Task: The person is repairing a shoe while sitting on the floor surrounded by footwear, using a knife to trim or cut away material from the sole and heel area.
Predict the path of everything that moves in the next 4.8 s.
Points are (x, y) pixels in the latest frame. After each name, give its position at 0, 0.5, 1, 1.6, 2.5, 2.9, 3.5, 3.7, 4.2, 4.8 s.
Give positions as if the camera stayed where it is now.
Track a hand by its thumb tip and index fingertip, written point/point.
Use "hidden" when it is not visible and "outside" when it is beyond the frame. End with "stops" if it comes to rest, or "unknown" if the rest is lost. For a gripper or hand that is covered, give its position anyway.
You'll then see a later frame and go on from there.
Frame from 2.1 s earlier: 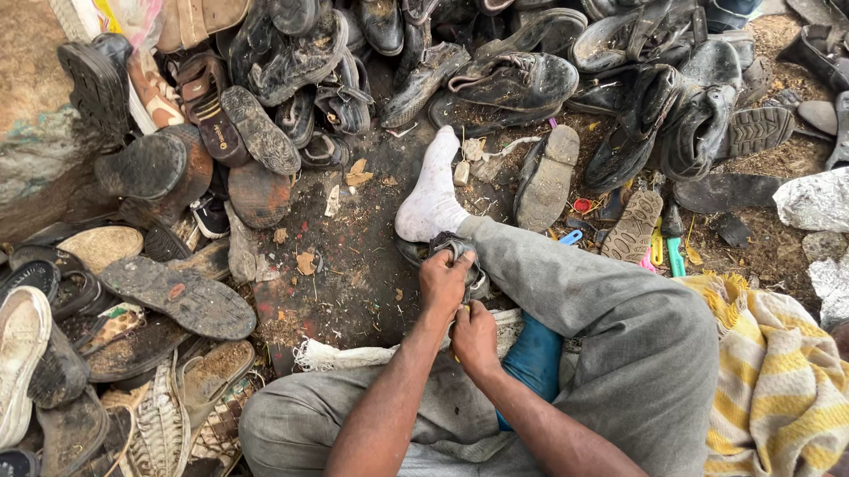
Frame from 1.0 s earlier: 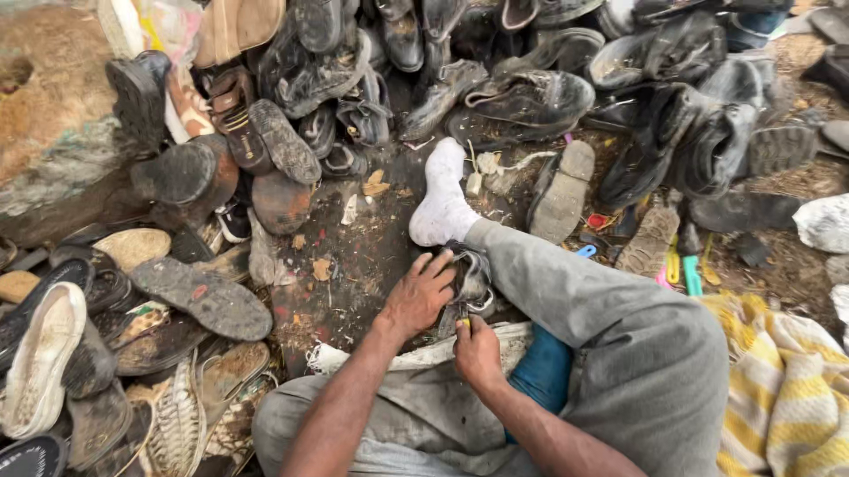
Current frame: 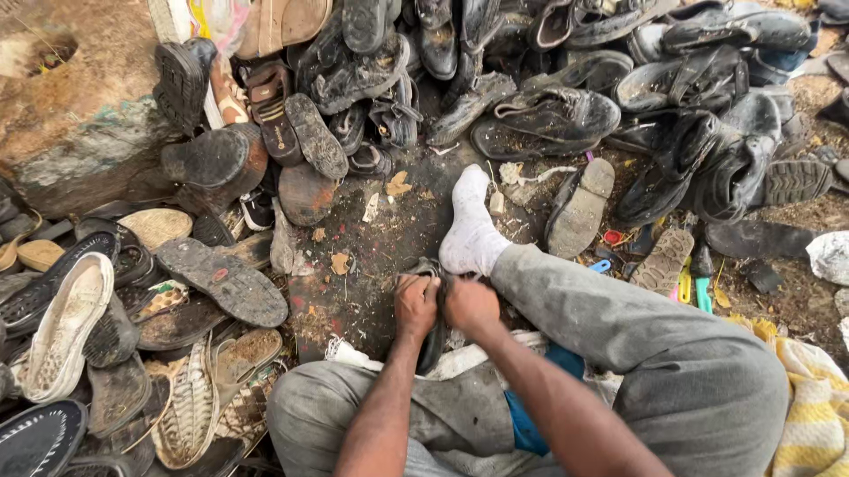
yellow-handled knife: hidden hidden hidden (466, 379) (451, 298) (442, 295) (466, 380) (474, 374) (490, 378) (481, 354)
worn black shoe with brown inner sole: (427, 311) (429, 309) (428, 315) (432, 322) (421, 307) (422, 306) (422, 305) (433, 305) (454, 313) (432, 308)
left hand: (436, 277)/(430, 286) (432, 277)/(426, 283) (433, 280)/(428, 286) (423, 277)/(422, 282) (440, 323)/(423, 323) (431, 320)/(423, 322) (439, 321)/(431, 325) (452, 323)/(446, 330) (462, 321)/(467, 329) (445, 333)/(435, 325)
right hand: (447, 288)/(452, 290) (448, 315)/(450, 312) (451, 320)/(455, 321) (471, 390)/(473, 389) (469, 311)/(473, 308) (455, 309)/(459, 310) (470, 382)/(476, 385) (481, 379)/(481, 373) (488, 388)/(496, 393) (488, 381)/(489, 372)

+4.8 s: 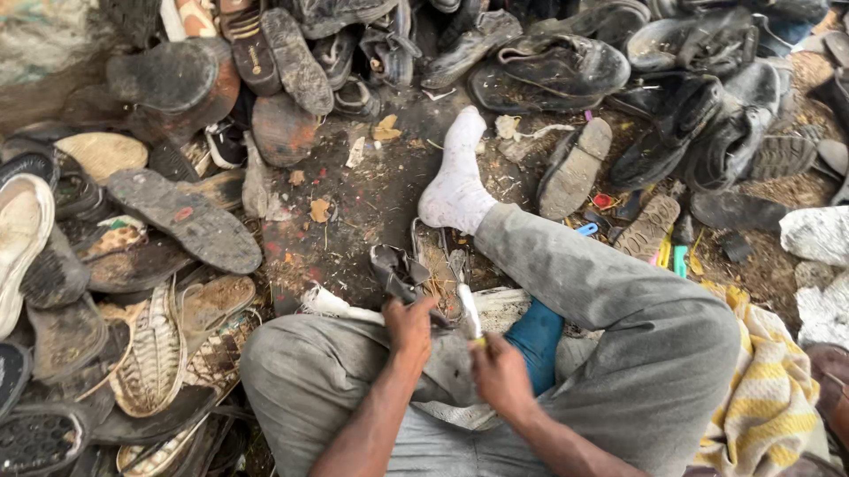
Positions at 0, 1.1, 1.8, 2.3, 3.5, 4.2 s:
yellow-handled knife: (471, 321) (419, 258) (425, 300) (485, 299) (471, 317) (461, 294)
worn black shoe with brown inner sole: (422, 272) (405, 251) (403, 272) (430, 262) (427, 256) (420, 248)
left hand: (434, 297)/(424, 289) (412, 268)/(398, 263) (402, 298)/(395, 310) (412, 270)/(385, 257) (441, 302)/(422, 250) (419, 270)/(426, 237)
right hand: (476, 348)/(476, 339) (428, 266)/(431, 266) (446, 319)/(438, 309) (499, 312)/(494, 296) (483, 329)/(477, 316) (480, 313)/(475, 297)

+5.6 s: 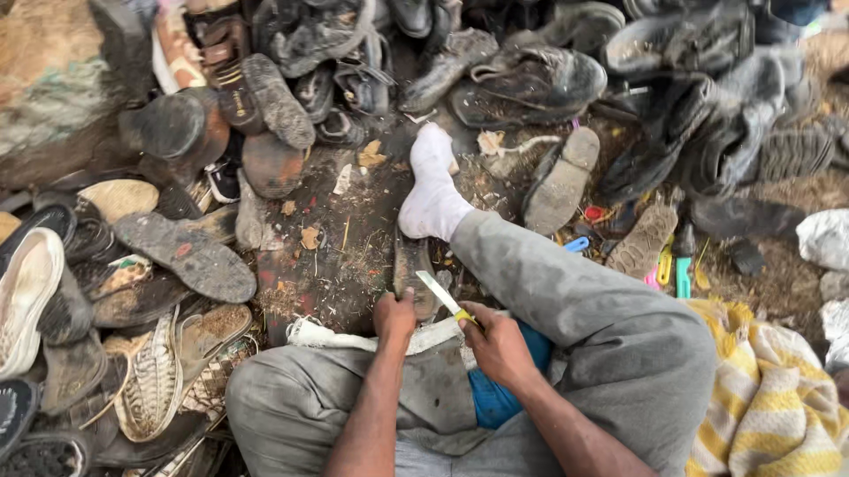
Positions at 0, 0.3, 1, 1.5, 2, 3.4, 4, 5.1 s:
yellow-handled knife: (446, 298) (549, 254) (484, 245) (453, 275) (432, 291) (416, 319) (417, 309) (436, 350)
worn black shoe with brown inner sole: (414, 272) (281, 259) hidden hidden outside stops
dark shoe with gray-tan sole: (560, 182) (560, 182) (451, 224) (370, 277) (381, 260) (388, 274) (403, 271) (417, 279)
left hand: (409, 294)/(392, 304) (263, 309)/(264, 303) (333, 268)/(329, 255) (371, 289)/(357, 277) (385, 291)/(351, 260) (382, 300)/(378, 304) (405, 299)/(397, 300) (389, 311)/(395, 302)
right hand: (462, 327)/(461, 308) (526, 278)/(531, 275) (478, 241)/(480, 243) (444, 289)/(451, 296) (450, 313)/(451, 319) (438, 346)/(431, 319) (421, 322)/(422, 318) (431, 358)/(427, 358)

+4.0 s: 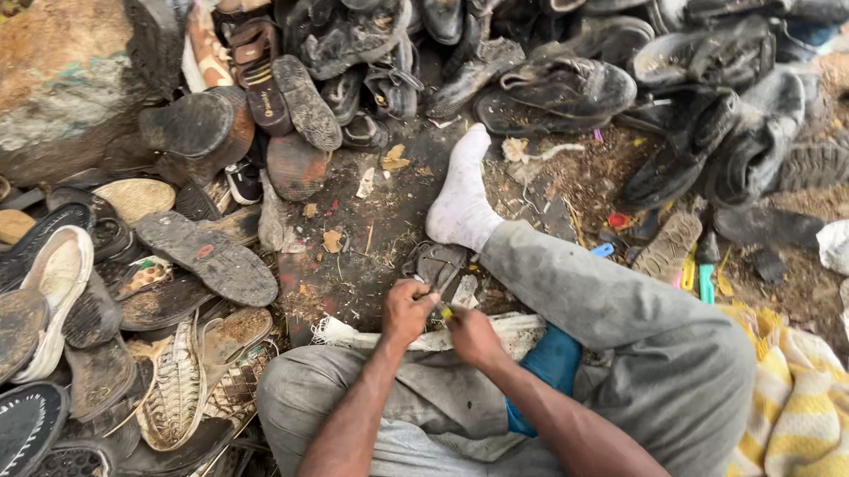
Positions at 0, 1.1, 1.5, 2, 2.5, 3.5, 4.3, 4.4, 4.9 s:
yellow-handled knife: (443, 309) (466, 349) (483, 338) (460, 348) (508, 314) (500, 321) (451, 313) (440, 316) (459, 302)
dark shoe with gray-tan sole: (435, 269) (457, 277) (476, 275) (482, 272) (478, 275) (413, 269) (412, 255) (404, 251) (419, 257)
left hand: (433, 297)/(426, 298) (424, 307)/(431, 298) (474, 303)/(476, 290) (496, 279)/(495, 275) (465, 291)/(466, 284) (467, 264)/(448, 274) (436, 246)/(436, 240) (408, 242)/(418, 241) (434, 231)/(433, 244)
right hand: (448, 321)/(447, 317) (462, 357)/(456, 357) (481, 344)/(472, 345) (463, 355)/(464, 350) (506, 332)/(501, 333) (502, 331)/(492, 332) (447, 316)/(449, 317) (444, 322)/(446, 316) (459, 312)/(459, 309)

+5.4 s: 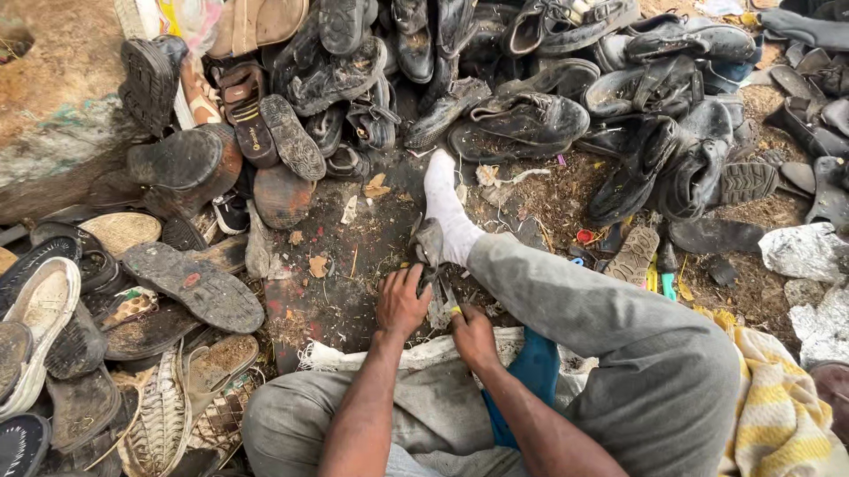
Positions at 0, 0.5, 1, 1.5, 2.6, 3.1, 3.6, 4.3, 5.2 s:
yellow-handled knife: (452, 305) (449, 295) (435, 329) (422, 358) (459, 279) (709, 256) (429, 263) (431, 277) (417, 329)
dark shoe with gray-tan sole: (424, 262) (425, 263) (407, 269) (400, 272) (408, 283) (409, 282) (411, 274) (403, 276) (408, 283)
left hand: (431, 287)/(420, 265) (431, 288)/(418, 264) (410, 272)/(404, 271) (396, 272)/(393, 283) (374, 279)/(384, 278) (387, 262)/(384, 273) (414, 272)/(397, 279) (397, 270)/(388, 287) (332, 298)/(331, 302)
right hand: (455, 312)/(456, 311) (452, 307)/(456, 298) (434, 340)/(435, 337) (422, 363)/(424, 366) (438, 299)/(445, 300) (621, 249)/(625, 246) (442, 273)/(437, 259) (442, 285)/(442, 286) (439, 338)/(435, 334)

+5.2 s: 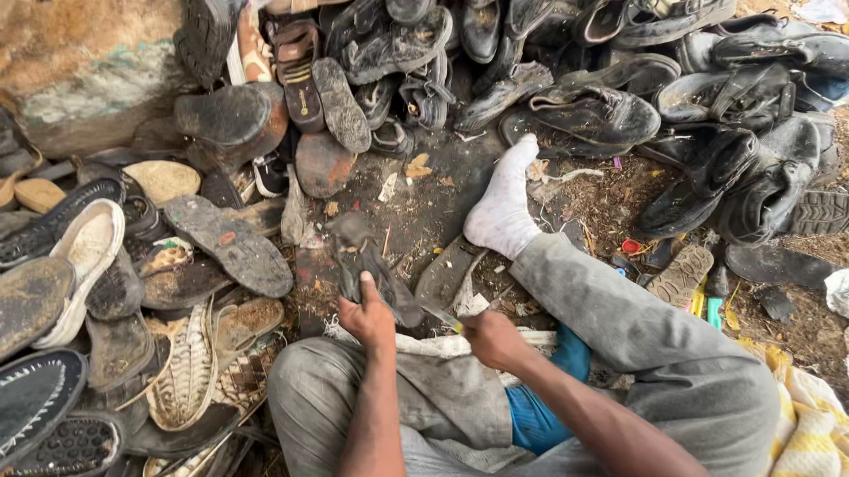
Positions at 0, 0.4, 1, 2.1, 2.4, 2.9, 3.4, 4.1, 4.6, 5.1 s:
yellow-handled knife: (444, 318) (457, 288) (494, 371) (519, 284) (514, 294) (537, 155) (528, 158) (564, 179) (673, 33) (513, 216)
dark shoe with gray-tan sole: (447, 274) (447, 274) (447, 274) (456, 274) (415, 275) hidden hidden hidden hidden hidden
dusty black leather shoe: (594, 114) (594, 114) (594, 114) (594, 114) (594, 114) (594, 114) (594, 114) (594, 114) (594, 114) (536, 180)
left hand: (368, 275)/(365, 278) (347, 298)/(353, 306) (268, 305)/(272, 323) (435, 284)/(437, 304) (385, 288)/(385, 317) (356, 246)/(344, 228) (409, 241)/(395, 233) (420, 248)/(407, 237) stops
right hand: (466, 330)/(461, 325) (474, 306)/(469, 304) (505, 370)/(513, 377) (535, 312)/(530, 298) (523, 322)/(519, 303) (524, 178)/(532, 179) (545, 179)/(551, 166) (562, 190)/(570, 187) (653, 55)/(686, 48) (508, 239)/(512, 246)

